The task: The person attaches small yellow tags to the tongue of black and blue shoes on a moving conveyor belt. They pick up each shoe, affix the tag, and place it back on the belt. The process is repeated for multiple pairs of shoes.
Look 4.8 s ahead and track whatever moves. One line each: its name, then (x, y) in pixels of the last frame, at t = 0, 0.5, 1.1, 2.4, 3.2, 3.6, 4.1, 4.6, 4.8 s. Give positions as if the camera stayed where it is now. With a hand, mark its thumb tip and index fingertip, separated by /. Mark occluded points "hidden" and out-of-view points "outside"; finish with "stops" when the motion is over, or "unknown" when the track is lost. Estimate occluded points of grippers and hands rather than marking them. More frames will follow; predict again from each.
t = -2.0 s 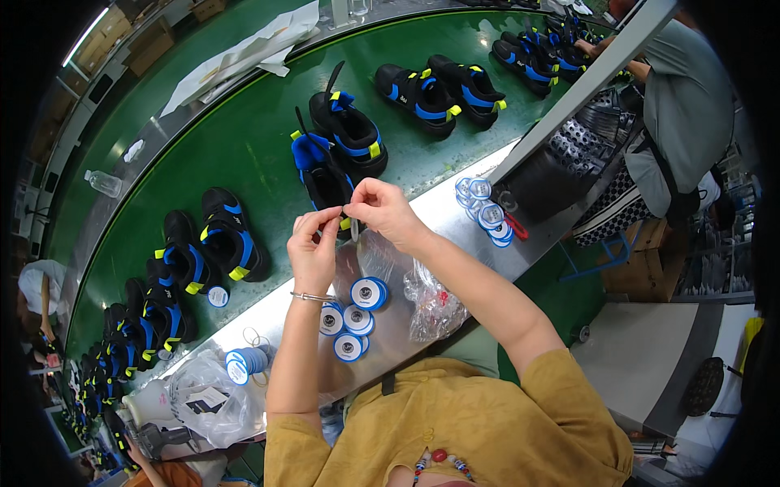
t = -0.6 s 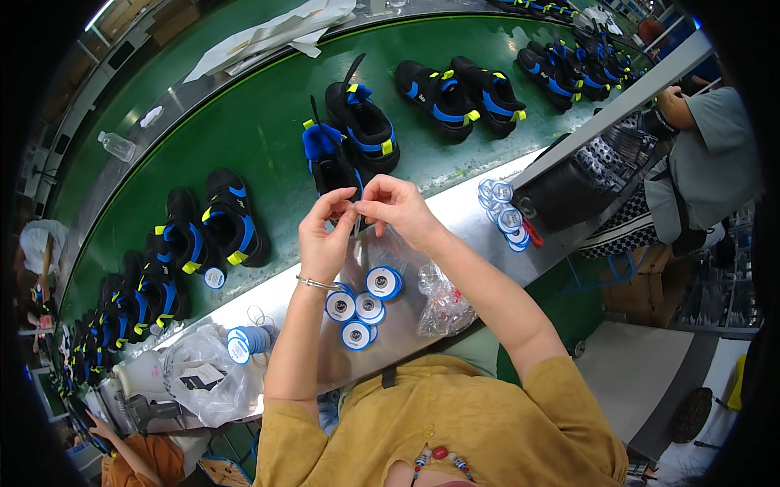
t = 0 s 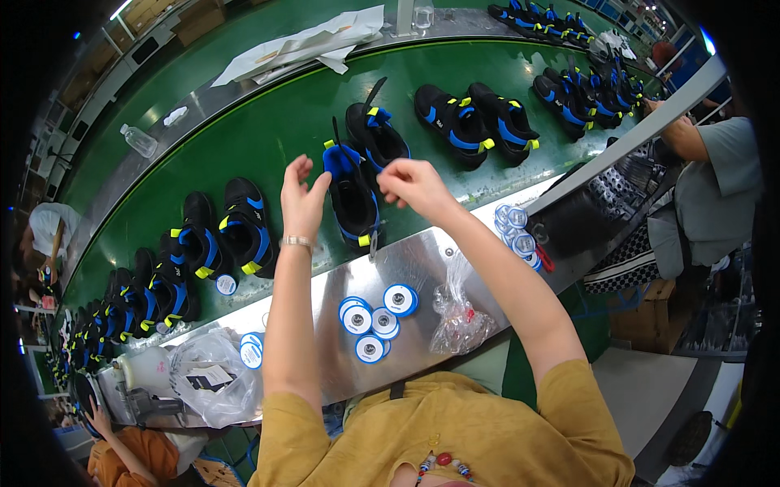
black and blue shoe: (353, 197) (348, 195) (355, 181) (344, 191) (327, 193) (318, 198) (299, 183) stops
black and blue shoe: (379, 138) (379, 138) (379, 138) (379, 138) (379, 138) (362, 151) (376, 185) stops
left hand: (325, 172)/(306, 158) (324, 192)/(335, 186) (332, 197)/(312, 179) (360, 216)/(334, 178) (358, 223)/(345, 190) (320, 209)/(306, 194) (332, 185)/(316, 168) (357, 180)/(348, 164) (376, 172)/(351, 160)
right hand: (380, 180)/(380, 185) (366, 169)/(373, 179) (321, 200)/(319, 183) (382, 167)/(382, 156) (378, 205)/(354, 189) (381, 180)/(372, 159) (390, 194)/(397, 177) (396, 177)/(385, 160) (393, 180)/(380, 166)

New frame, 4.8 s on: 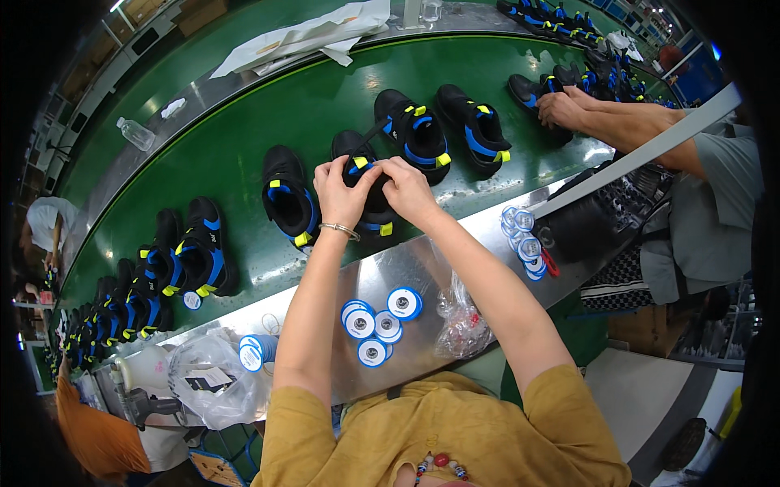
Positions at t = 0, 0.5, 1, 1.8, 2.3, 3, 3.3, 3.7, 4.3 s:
black and blue shoe: (367, 189) (361, 192) (356, 196) (351, 198) (354, 198) (351, 201) (350, 198) (355, 197) (336, 199)
left hand: (372, 171)/(346, 159) (343, 173)/(337, 163) (332, 188)/(328, 171) (332, 201)/(328, 181) (334, 205)/(309, 182) (334, 216)/(334, 209) (312, 213)/(310, 191) (340, 204)/(344, 193) (315, 234)/(319, 219)
right hand: (390, 180)/(376, 165) (380, 182)/(367, 167) (373, 185)/(357, 167) (367, 204)/(365, 189) (364, 189)/(354, 181) (360, 193)/(349, 184) (366, 218)/(347, 198) (376, 161)/(380, 164) (360, 214)/(361, 212)

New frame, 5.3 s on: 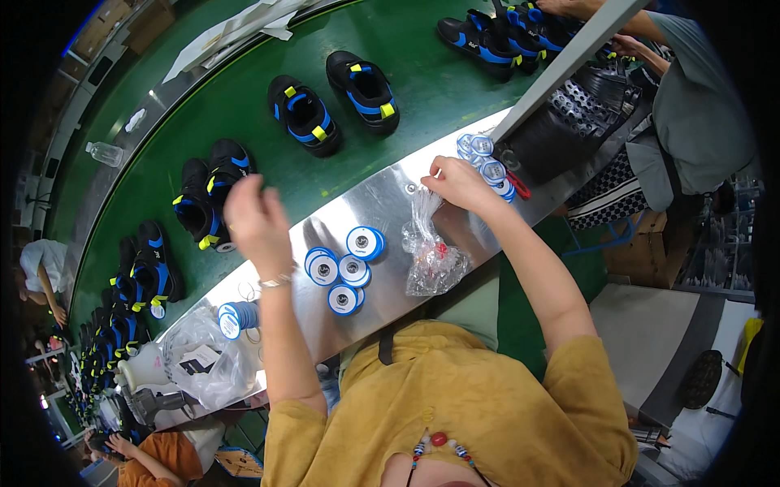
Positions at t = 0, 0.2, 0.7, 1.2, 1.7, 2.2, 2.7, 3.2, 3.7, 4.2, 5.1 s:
round blue and white tag: hidden hidden hidden hidden hidden hidden (394, 228) (394, 228) (391, 227) (395, 213) (386, 192)
thin clear plastic loop fastener: hidden (419, 185) (438, 166) (483, 115) (415, 175) (457, 124) (485, 109) (524, 88) (472, 183) (435, 206) (383, 183)
left hand: (270, 195)/(256, 176) (428, 246)/(422, 219) (446, 252)/(433, 220) unknown
right hand: (427, 182)/(436, 178) (420, 185)/(422, 182) (439, 159)/(440, 154) (486, 106)/(489, 106) (416, 168)/(435, 169) (455, 132)/(452, 138) (482, 106)/(482, 115) (521, 83)/(521, 95) (479, 182)/(476, 185) (440, 205)/(440, 208) (390, 187)/(389, 182)

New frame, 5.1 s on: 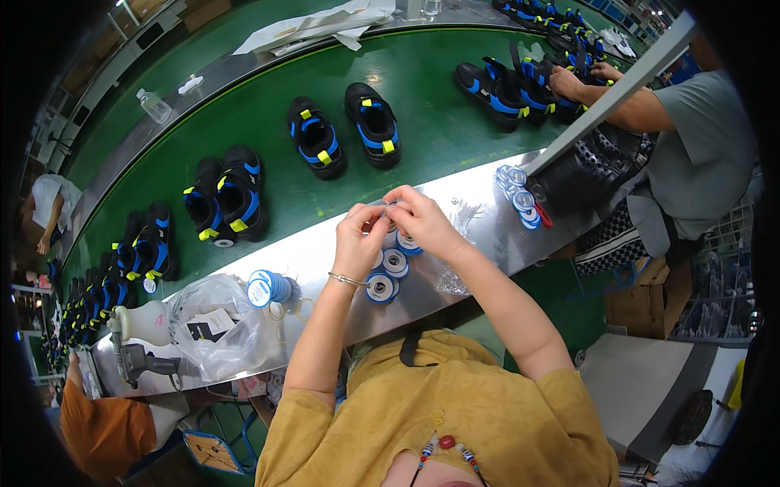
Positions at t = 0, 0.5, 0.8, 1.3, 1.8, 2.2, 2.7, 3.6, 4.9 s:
black and blue shoe: (316, 138) (316, 138) (309, 135) (305, 147) (287, 160) stops
round blue and white tag: (383, 213) (361, 201) (355, 188) hidden hidden hidden (309, 185) hidden (306, 210)
thin clear plastic loop fastener: (384, 205) (349, 182) (343, 170) (335, 169) (319, 172) (323, 168) (310, 173) (303, 183) hidden
left hand: (387, 216)/(387, 213) (335, 174)/(340, 180) (320, 156)/(320, 158) (318, 177)/(322, 176) (298, 181)/(300, 179) (316, 173)/(318, 173) (303, 178)/(308, 177) (307, 188)/(297, 169) (479, 276)/(483, 245)
right hand: (389, 209)/(389, 205) (359, 190)/(365, 191) (352, 178)/(358, 180) (355, 169)/(351, 167) (340, 164)/(336, 160) (327, 155)/(325, 159) (315, 168)/(316, 170) (309, 183)/(314, 186) (475, 175)/(473, 176)

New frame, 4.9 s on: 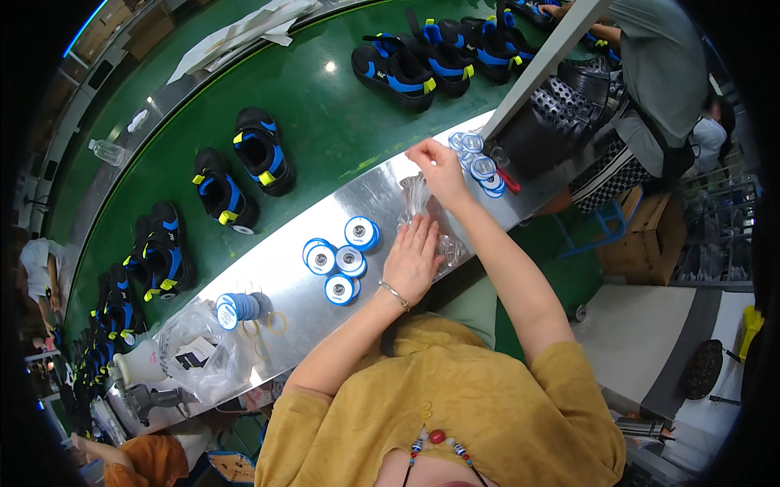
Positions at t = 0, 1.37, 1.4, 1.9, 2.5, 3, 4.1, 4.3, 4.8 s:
black and blue shoe: (394, 74) (394, 74) (394, 74) (394, 74) (394, 74) (394, 74) (393, 99) (393, 96) (394, 90)
round blue and white tag: (360, 231) (367, 224) (366, 223) (377, 212) (382, 205) (396, 201) (419, 135) (422, 135) hidden
thin clear plastic loop fastener: (409, 159) (421, 172) (418, 174) (386, 197) (388, 194) (399, 184) (408, 139) (410, 141) (394, 147)
left hand: (439, 256)/(435, 223) (371, 221)/(361, 212) (371, 220)/(362, 213) (384, 205)/(381, 207) (386, 206)/(381, 207) (395, 180)/(400, 197) (381, 146)/(379, 143) (385, 144)/(386, 147) (381, 147)/(381, 150)
right hand: (411, 153)/(410, 155) (423, 171)/(422, 174) (421, 174)/(421, 177) (389, 198)/(393, 200) (393, 193)/(397, 194) (404, 190)/(403, 186) (425, 140)/(424, 138) (430, 143)/(427, 140) (408, 144)/(404, 139)

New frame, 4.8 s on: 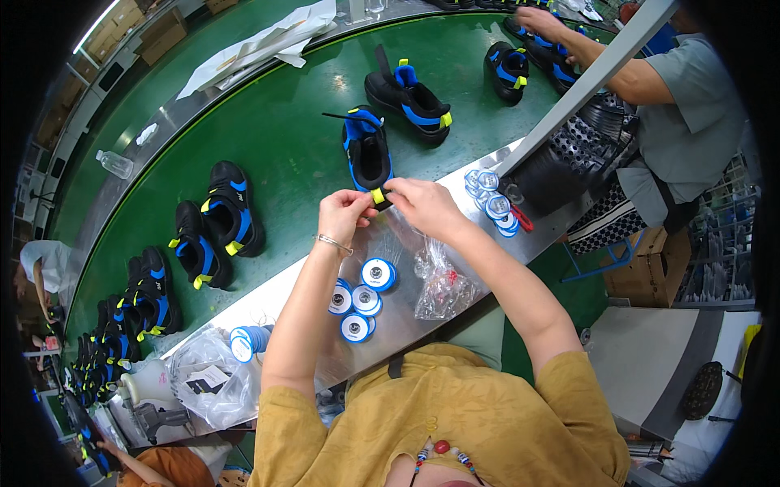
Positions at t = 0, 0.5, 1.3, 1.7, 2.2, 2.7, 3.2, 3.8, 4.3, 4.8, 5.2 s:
black and blue shoe: (368, 155) (346, 153) (346, 153) (346, 153) (346, 153) (346, 153) (346, 153) (336, 166) (331, 170) (326, 175) (317, 178)
round blue and white tag: hidden hidden (375, 207) (372, 212) (368, 212) (366, 216) (359, 219) (346, 238) stops
thin clear plastic loop fastener: (381, 195) (380, 180) (367, 186) (365, 195) (363, 197) (358, 199) (353, 197) hidden hidden hidden hidden
left hand: (368, 194)/(368, 196) (382, 188)/(385, 190) (358, 196)/(364, 182) (362, 204)/(366, 178) (360, 203)/(361, 175) (362, 199)/(357, 172) (346, 194)/(339, 174) (334, 164)/(346, 156) (334, 162)/(333, 152) (328, 178)/(334, 177) (325, 172)/(296, 143)
right hand: (396, 193)/(392, 187) (384, 173)/(383, 174) (371, 186)/(371, 186) (366, 196)/(366, 195) (365, 198)/(367, 197) (359, 197)/(364, 195) (355, 187)/(358, 189) (369, 147)/(367, 153) (351, 148)/(357, 155) (345, 153)/(353, 157) (346, 156)/(353, 159)

